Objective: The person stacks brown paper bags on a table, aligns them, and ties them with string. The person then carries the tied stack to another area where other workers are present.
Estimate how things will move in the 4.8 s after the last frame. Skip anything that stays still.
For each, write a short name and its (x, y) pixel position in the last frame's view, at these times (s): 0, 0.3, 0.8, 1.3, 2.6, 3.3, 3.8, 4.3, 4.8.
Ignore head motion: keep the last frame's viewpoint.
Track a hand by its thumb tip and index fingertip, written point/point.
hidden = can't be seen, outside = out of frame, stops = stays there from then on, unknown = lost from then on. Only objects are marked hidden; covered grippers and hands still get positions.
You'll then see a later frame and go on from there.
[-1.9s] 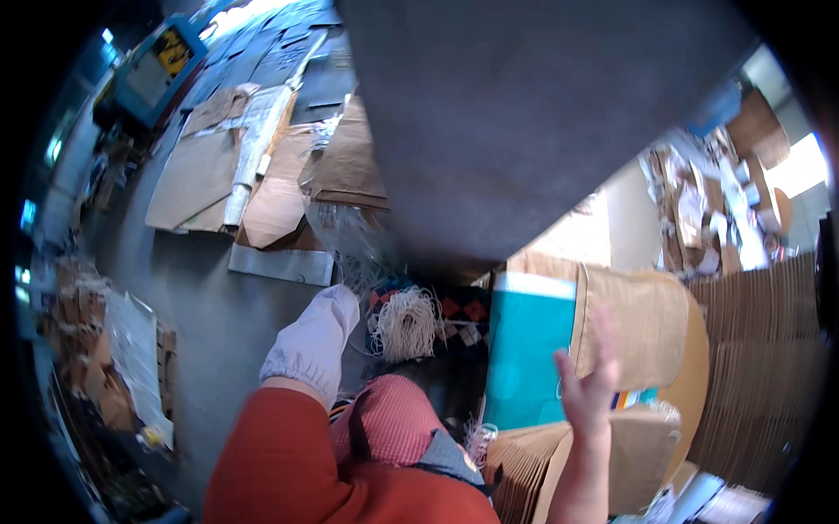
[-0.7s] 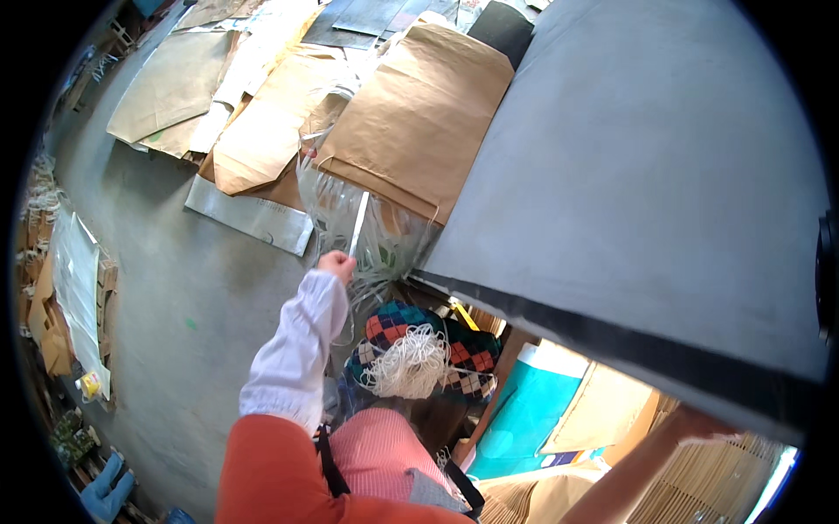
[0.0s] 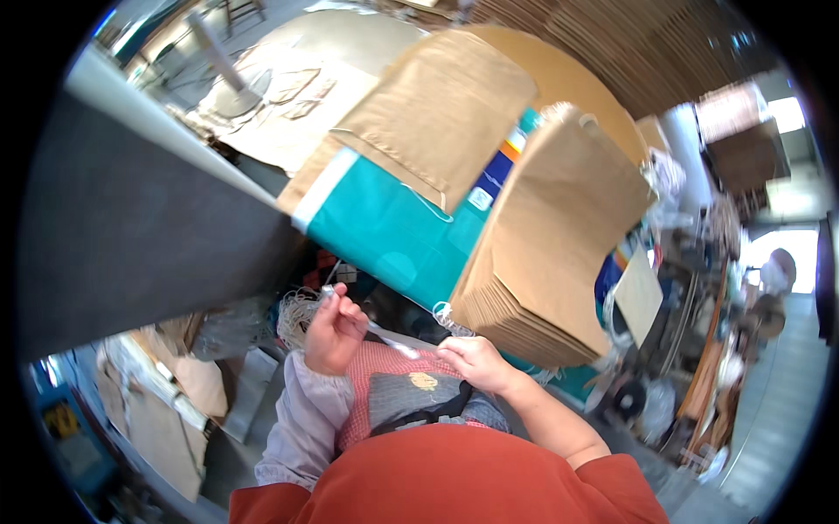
stack of brown paper bags: (551, 236) (551, 236) (551, 236) (575, 279) (596, 270) (562, 239) (583, 241) stops
translucent plastic tying string: (383, 334) (416, 337) (432, 342) (477, 364) hidden hidden (574, 285) (578, 281) (583, 278)
left hand: (333, 293)/(341, 286) (409, 290)/(413, 292) (429, 297)/(436, 300) (465, 290)/(474, 296) (434, 233)/(426, 229) (394, 195)/(387, 194) (432, 104)/(432, 108) (569, 210)/(566, 213) (564, 263)/(563, 266)
right hand: (439, 358)/(439, 357) (477, 397)/(476, 397) (471, 394)/(469, 396) (479, 342)/(476, 337) (570, 354)/(561, 351) (535, 349)/(530, 345) (578, 288)/(576, 289) (565, 285)/(564, 285) (583, 302)/(582, 304)

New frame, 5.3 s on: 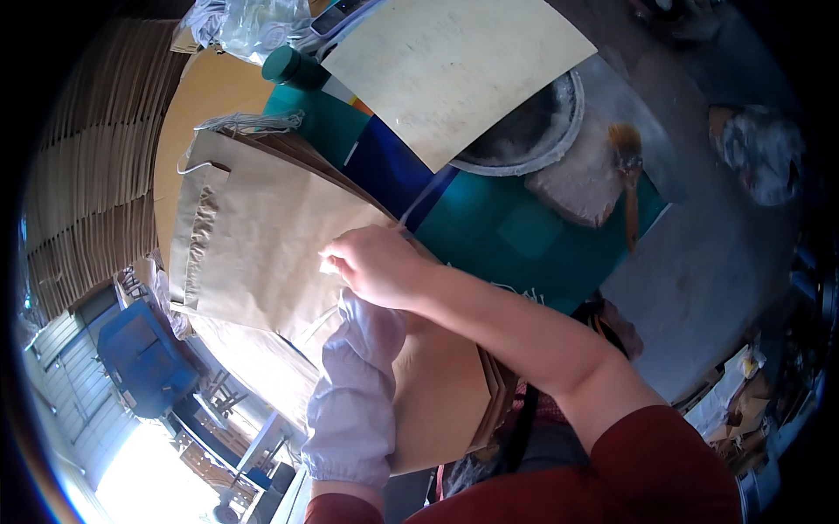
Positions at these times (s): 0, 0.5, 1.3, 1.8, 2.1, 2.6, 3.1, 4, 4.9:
stack of brown paper bags: (315, 282) (315, 282) (315, 282) (315, 282) (318, 289) (342, 276) stops
translucent plastic tying string: (409, 216) (419, 238) (392, 243) (397, 242) (370, 308) (356, 289) (357, 291) (424, 259) (394, 257)
left hand: (392, 237)/(397, 225) (397, 249)/(405, 242) (383, 243)/(391, 261) (380, 241)/(397, 255) (379, 334)/(362, 350) (408, 276)/(416, 270) (414, 240)/(420, 239) (412, 252)/(414, 246) (402, 280)/(401, 271)
right hand: (347, 266)/(340, 252) (435, 252)/(433, 252) (403, 225)/(417, 227) (420, 227)/(418, 241) (379, 360)/(399, 341) (414, 275)/(424, 265) (426, 232)/(435, 250) (459, 288)/(459, 283) (425, 221)/(420, 216)

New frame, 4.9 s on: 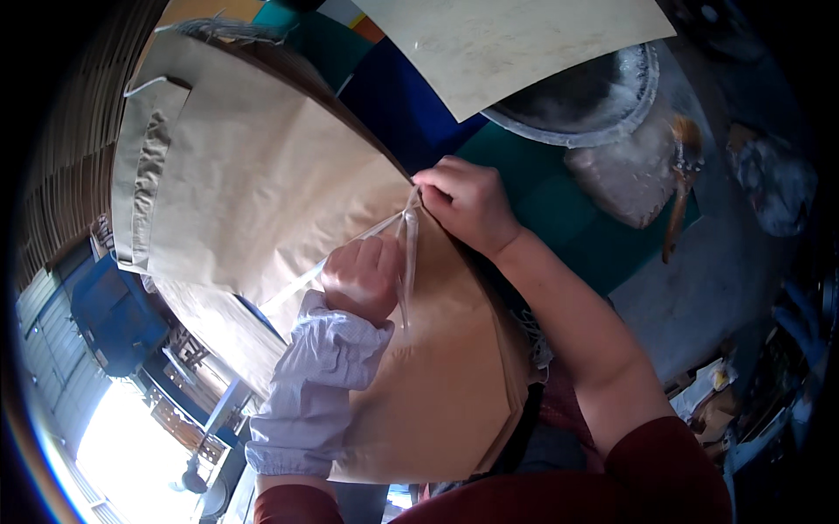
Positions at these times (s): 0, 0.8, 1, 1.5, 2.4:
stack of brown paper bags: (315, 249) (310, 241) (318, 245) (280, 389) hidden
translucent plastic tying string: (383, 225) (350, 254) (354, 249) (310, 347) hidden
left hand: (389, 255)/(390, 244) (279, 287)/(295, 306) (295, 292)/(307, 313) (284, 395)/(295, 392) unknown
right hand: (428, 185)/(423, 177) (396, 175)/(431, 194) (402, 173)/(436, 195) (336, 254)/(396, 270) (805, 351)/(809, 317)

